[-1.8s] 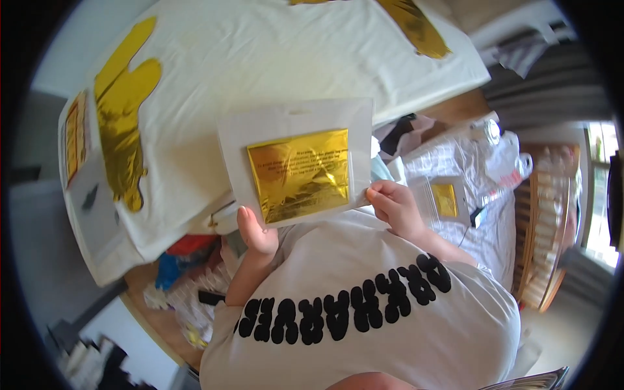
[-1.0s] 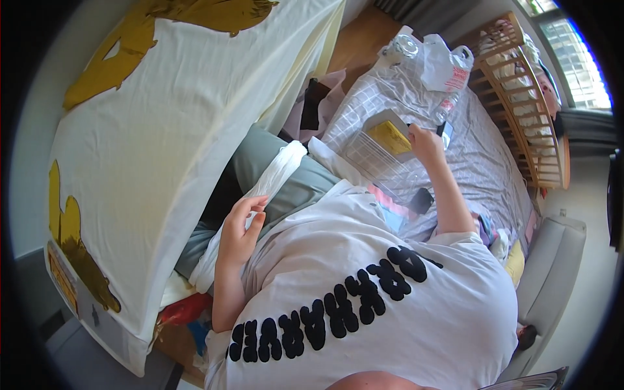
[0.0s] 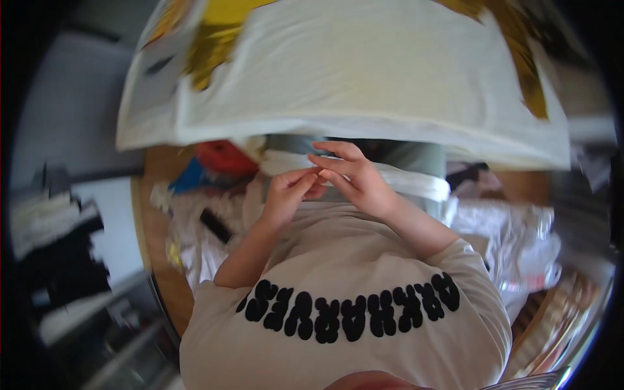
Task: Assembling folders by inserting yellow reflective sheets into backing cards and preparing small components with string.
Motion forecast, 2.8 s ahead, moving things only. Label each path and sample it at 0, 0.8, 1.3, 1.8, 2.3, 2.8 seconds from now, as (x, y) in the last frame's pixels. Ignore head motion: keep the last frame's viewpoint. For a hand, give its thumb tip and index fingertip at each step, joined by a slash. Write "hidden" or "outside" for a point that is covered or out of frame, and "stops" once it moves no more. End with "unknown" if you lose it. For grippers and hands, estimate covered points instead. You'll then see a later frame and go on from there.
bundle of white strings: (388, 176) hidden hidden hidden (355, 177) (357, 188)
left hand: (310, 175)/(319, 172) (215, 170)/(218, 172) (227, 174)/(230, 175) (227, 177)/(231, 177) (325, 190)/(321, 155) (305, 192)/(294, 177)
right hand: (327, 175)/(315, 161) (222, 159)/(223, 158) (209, 152)/(201, 144) (221, 165)/(209, 156) (400, 186)/(401, 167) (411, 191)/(424, 168)

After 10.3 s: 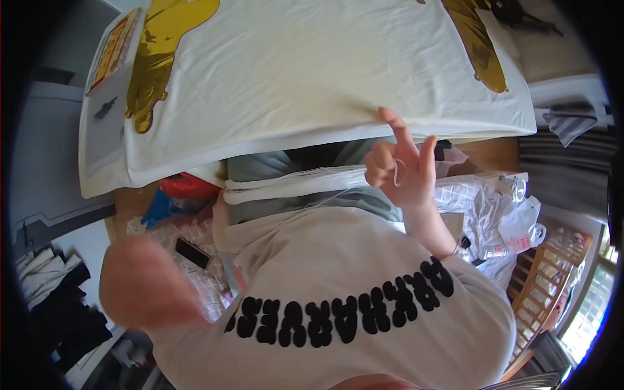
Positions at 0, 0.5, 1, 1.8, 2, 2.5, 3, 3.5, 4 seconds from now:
single white string: (366, 185) (363, 182) (343, 189) (316, 198) (308, 191) (325, 169) (308, 171) (312, 182) (332, 174)
left hand: (203, 286)/(198, 267) (345, 186)/(354, 150) (346, 193)/(348, 185) (303, 202)/(302, 190) (301, 218)/(302, 201) (312, 182)/(316, 177) (305, 161)/(311, 154) (290, 160)/(306, 153) (306, 166)/(330, 173)
right hand: (442, 135)/(382, 107) (437, 159)/(365, 104) (414, 166)/(334, 126) (323, 197)/(317, 215) (320, 189)/(317, 201) (337, 157)/(335, 174) (323, 189)/(318, 191) (333, 201)/(328, 205) (338, 198)/(335, 206)

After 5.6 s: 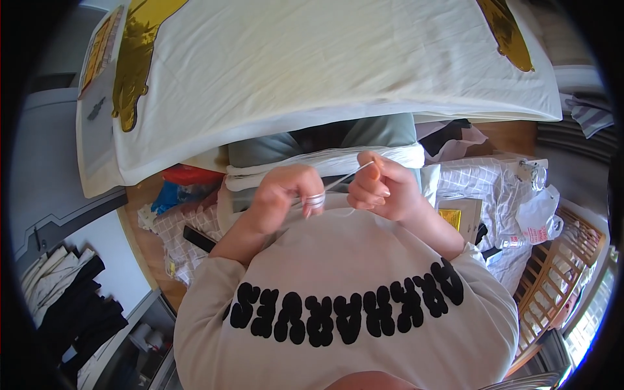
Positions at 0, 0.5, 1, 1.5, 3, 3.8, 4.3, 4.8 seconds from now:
single white string: (317, 199) (331, 157) (317, 196) (328, 163) (334, 157) (345, 184) (343, 184) (346, 174)
left hand: (292, 199)/(330, 184) (301, 214)/(325, 173) (309, 211)/(311, 174) (256, 208)/(334, 179) (336, 166)/(338, 157) (345, 201)/(349, 187) (338, 181)/(342, 185) (334, 170)/(333, 158)
right hand: (370, 164)/(368, 186) (351, 184)/(353, 203) (363, 175)/(365, 192) (367, 173)/(373, 188) (352, 143)/(341, 139) (352, 184)/(350, 174) (351, 194)/(348, 178) (349, 175)/(342, 162)

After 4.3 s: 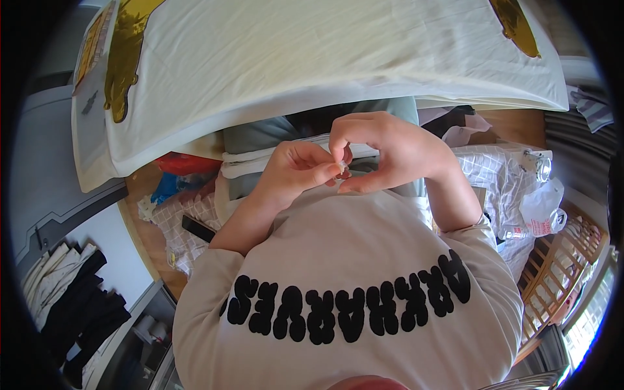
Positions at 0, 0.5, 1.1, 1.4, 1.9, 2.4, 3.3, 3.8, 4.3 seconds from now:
single white string: (342, 170) (345, 159) (347, 147) (362, 134) (556, 51) (540, 31) hidden hidden hidden
single white string: hidden hidden hidden hidden hidden hidden hidden (323, 133) (303, 138)
left hand: (337, 167)/(341, 171) (332, 155)/(331, 142) (348, 159)/(331, 132) (353, 147)/(339, 121) (335, 151)/(333, 139) (334, 148)/(334, 143) (292, 136)/(289, 134) (300, 135)/(295, 136) (295, 137)/(289, 137)
right hand: (350, 181)/(347, 163) (349, 160)/(341, 146) (361, 144)/(353, 137) (377, 133)/(374, 123) (565, 54)/(562, 51) (547, 34)/(547, 30) (368, 129)/(359, 123) (362, 121)/(355, 114) (315, 141)/(311, 135)

